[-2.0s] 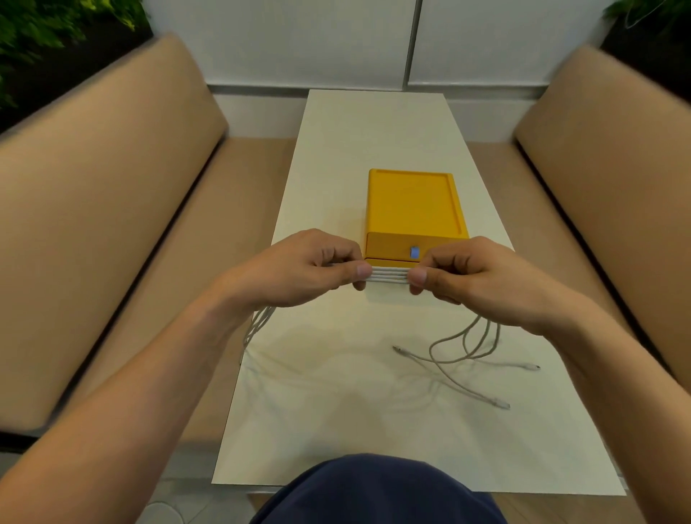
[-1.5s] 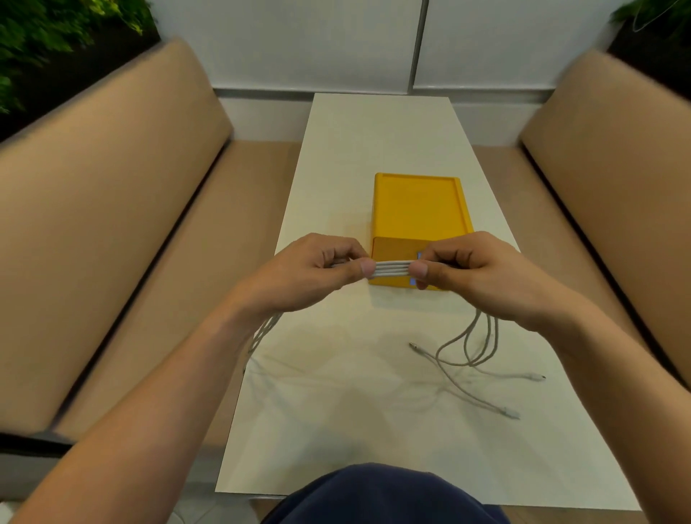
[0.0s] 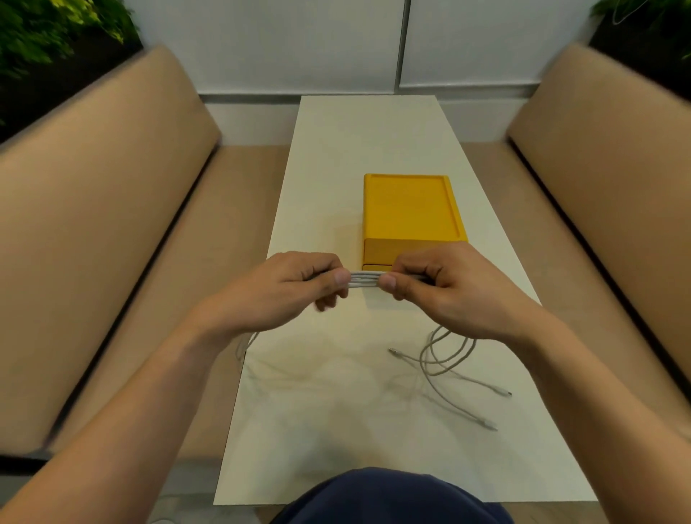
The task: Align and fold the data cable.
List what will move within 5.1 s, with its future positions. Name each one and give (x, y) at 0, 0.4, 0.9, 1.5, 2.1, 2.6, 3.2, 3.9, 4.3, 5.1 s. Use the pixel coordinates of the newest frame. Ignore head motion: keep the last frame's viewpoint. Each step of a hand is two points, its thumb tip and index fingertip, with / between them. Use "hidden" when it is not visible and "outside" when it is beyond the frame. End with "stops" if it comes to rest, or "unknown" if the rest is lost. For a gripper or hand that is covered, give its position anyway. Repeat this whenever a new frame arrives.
bundle of white data cables: (365, 280) (388, 286) (407, 273) (390, 284) (384, 272) (393, 273) (380, 279) (401, 270) stops
left hand: (349, 271)/(345, 298) (371, 276)/(365, 303) (386, 274)/(371, 296) (364, 274)/(351, 295) (358, 254)/(361, 282) (367, 268)/(347, 292) (360, 274)/(341, 297) (392, 269)/(385, 294) (380, 272)/(368, 300) (370, 266)/(365, 288)
right hand: (382, 276)/(401, 302) (398, 288)/(401, 310) (423, 283)/(431, 279) (415, 287)/(405, 301) (409, 267)/(427, 292) (412, 263)/(431, 294) (403, 274)/(421, 300) (411, 264)/(416, 287) (433, 263)/(441, 277) (440, 277)/(422, 273)

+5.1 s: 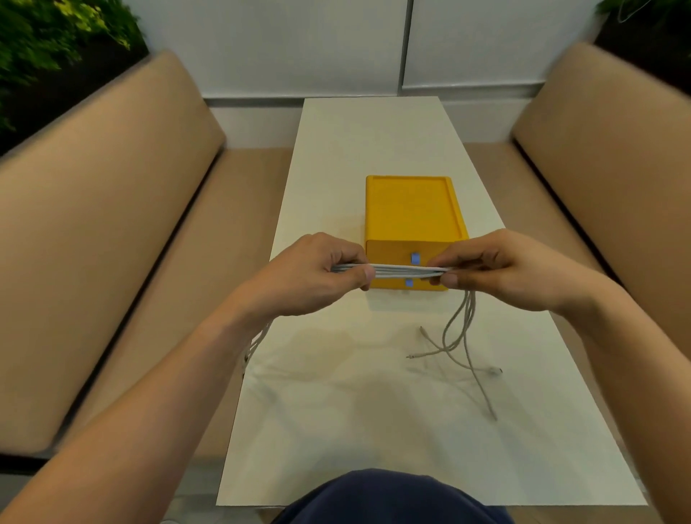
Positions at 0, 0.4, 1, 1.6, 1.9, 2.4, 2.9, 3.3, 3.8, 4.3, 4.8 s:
bundle of white data cables: (402, 271) (389, 277) (395, 263) (392, 272) (397, 274) (403, 275) (406, 264) (398, 263) (394, 283) (381, 274) (419, 275)
left hand: (371, 268)/(365, 289) (372, 272)/(366, 293) (378, 256)/(382, 265) (372, 263)/(360, 287) (380, 270)/(366, 295) (387, 277)/(400, 280) (392, 262)/(380, 277) (389, 256)/(380, 282) (376, 280)/(371, 297) (361, 267)/(356, 290) (410, 277)/(415, 296)
right hand: (441, 278)/(423, 274) (405, 283)/(411, 288) (409, 259)/(413, 281) (416, 275)/(441, 305) (422, 270)/(446, 295) (421, 268)/(442, 294) (423, 268)/(436, 281) (408, 259)/(420, 278) (415, 273)/(428, 296) (406, 268)/(424, 290) (429, 270)/(447, 293)

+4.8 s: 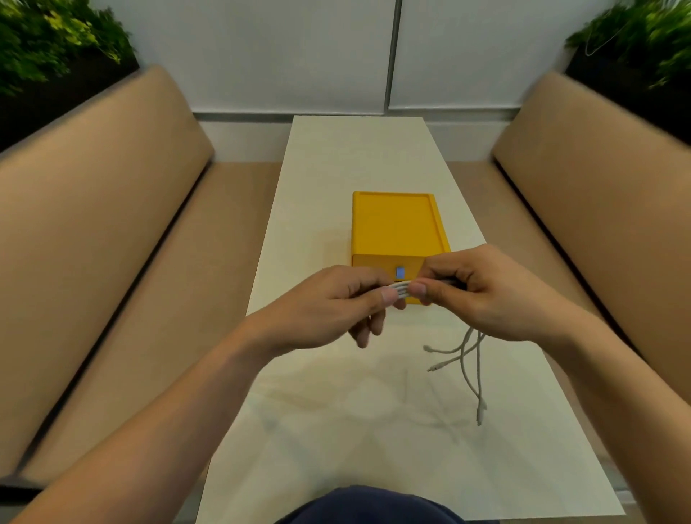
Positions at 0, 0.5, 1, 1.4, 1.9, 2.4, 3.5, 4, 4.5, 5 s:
bundle of white data cables: (402, 288) (397, 291) (382, 272) (385, 262) (387, 268) (384, 271) (396, 292) (392, 282) (385, 264) (378, 277)
left hand: (393, 291)/(398, 309) (377, 285)/(369, 307) (357, 263)/(346, 288) (351, 255)/(338, 280) (362, 264)/(350, 281) (357, 260)/(340, 293) (365, 280)/(358, 301) (359, 271)/(354, 293) (352, 257)/(354, 274) (350, 266)/(349, 289)
right hand: (411, 284)/(429, 306) (415, 288)/(417, 315) (409, 271)/(414, 299) (423, 259)/(420, 281) (412, 273)/(423, 290) (415, 261)/(422, 288) (424, 303)/(407, 304) (424, 287)/(435, 303) (425, 263)/(429, 276) (414, 269)/(410, 297)

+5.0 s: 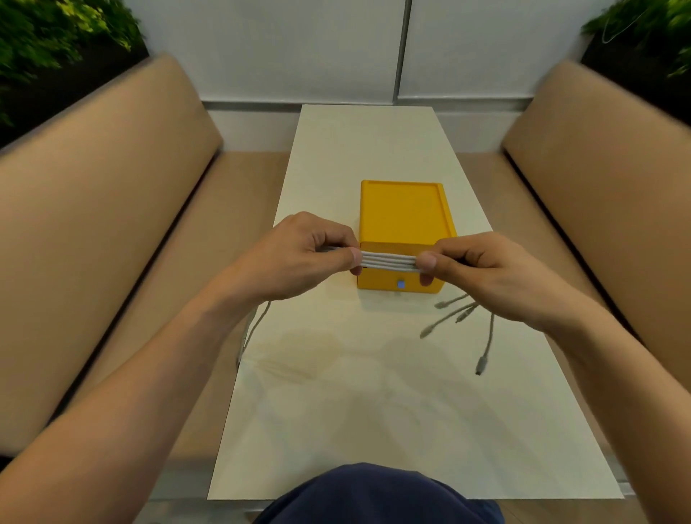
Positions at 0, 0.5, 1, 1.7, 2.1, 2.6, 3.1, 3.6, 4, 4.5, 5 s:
bundle of white data cables: (388, 260) (383, 255) (377, 256) (409, 289) (407, 293) (392, 275) (401, 269) (413, 284) (410, 285) (400, 281) (390, 278)
left hand: (360, 249)/(359, 271) (358, 254)/(359, 274) (354, 249)/(355, 274) (397, 283)/(395, 308) (390, 282)/(380, 306) (375, 261)/(367, 286) (387, 272)/(384, 293) (393, 271)/(387, 290) (388, 272)/(381, 290) (378, 269)/(371, 290) (366, 264)/(356, 290)
right hand: (423, 252)/(418, 280) (415, 244)/(423, 265) (404, 246)/(415, 272) (423, 278)/(425, 304) (422, 288)/(419, 313) (412, 272)/(417, 292) (417, 256)/(429, 281) (433, 280)/(432, 301) (440, 273)/(449, 311) (420, 283)/(440, 300) (419, 277)/(439, 302)

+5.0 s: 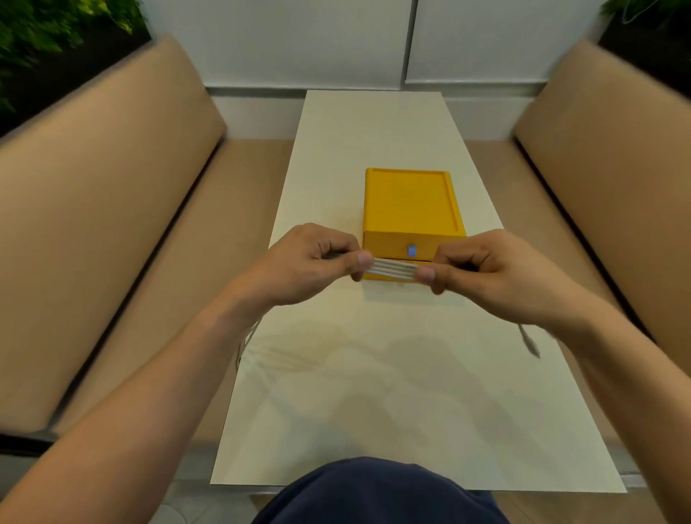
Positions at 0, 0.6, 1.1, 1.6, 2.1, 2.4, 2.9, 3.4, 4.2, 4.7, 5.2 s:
bundle of white data cables: (393, 268) (413, 274) (400, 272) (409, 268) (406, 281) (400, 274) (405, 268) (403, 270) (411, 284) stops
left hand: (369, 253)/(358, 279) (397, 266)/(391, 293) (381, 267)/(374, 286) (392, 272)/(393, 291) (388, 272)/(384, 294) (380, 266)/(373, 289) (383, 263)/(370, 283) (379, 258)/(365, 282) (395, 279)/(385, 303) (387, 279)/(376, 302) (396, 282)/(382, 302)
right hand: (422, 267)/(443, 292) (426, 281)/(437, 300) (423, 274)/(431, 285) (431, 262)/(441, 285) (423, 284)/(427, 304) (420, 274)/(432, 297) (432, 260)/(433, 291) (425, 275)/(432, 281) (431, 299)/(422, 273) (442, 297)/(437, 270) (448, 282)/(443, 286)

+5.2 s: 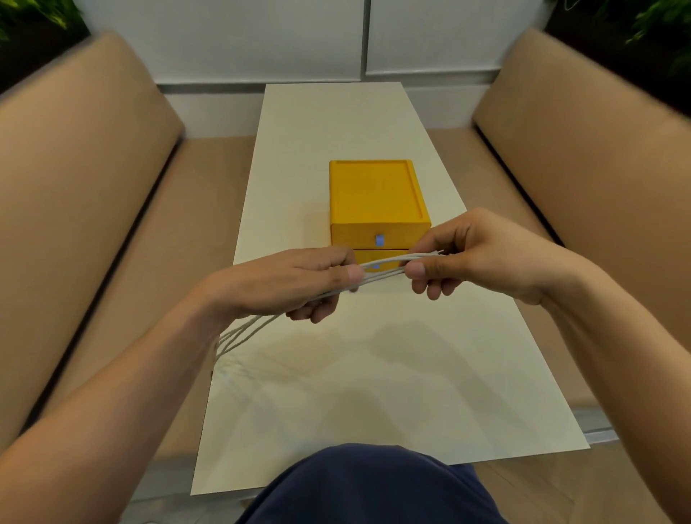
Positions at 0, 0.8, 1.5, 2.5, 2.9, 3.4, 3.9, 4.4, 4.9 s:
bundle of white data cables: (376, 273) (382, 269) (378, 272) (378, 263) (372, 259) (376, 259) (361, 255) (373, 248) (371, 244)
left hand: (359, 272)/(348, 293) (375, 257)/(370, 284) (376, 257)/(369, 267) (369, 250)/(364, 264) (360, 246)/(360, 259) (368, 262)/(362, 272) (371, 267)/(364, 274) (366, 243)/(358, 255) (362, 240)/(356, 251)
right hand: (409, 267)/(405, 272) (407, 255)/(406, 268) (398, 258)/(400, 261) (424, 273)/(408, 245) (426, 246)/(407, 233) (428, 228)/(420, 238) (416, 236)/(409, 236) (416, 236)/(403, 233) (397, 261)/(391, 232)

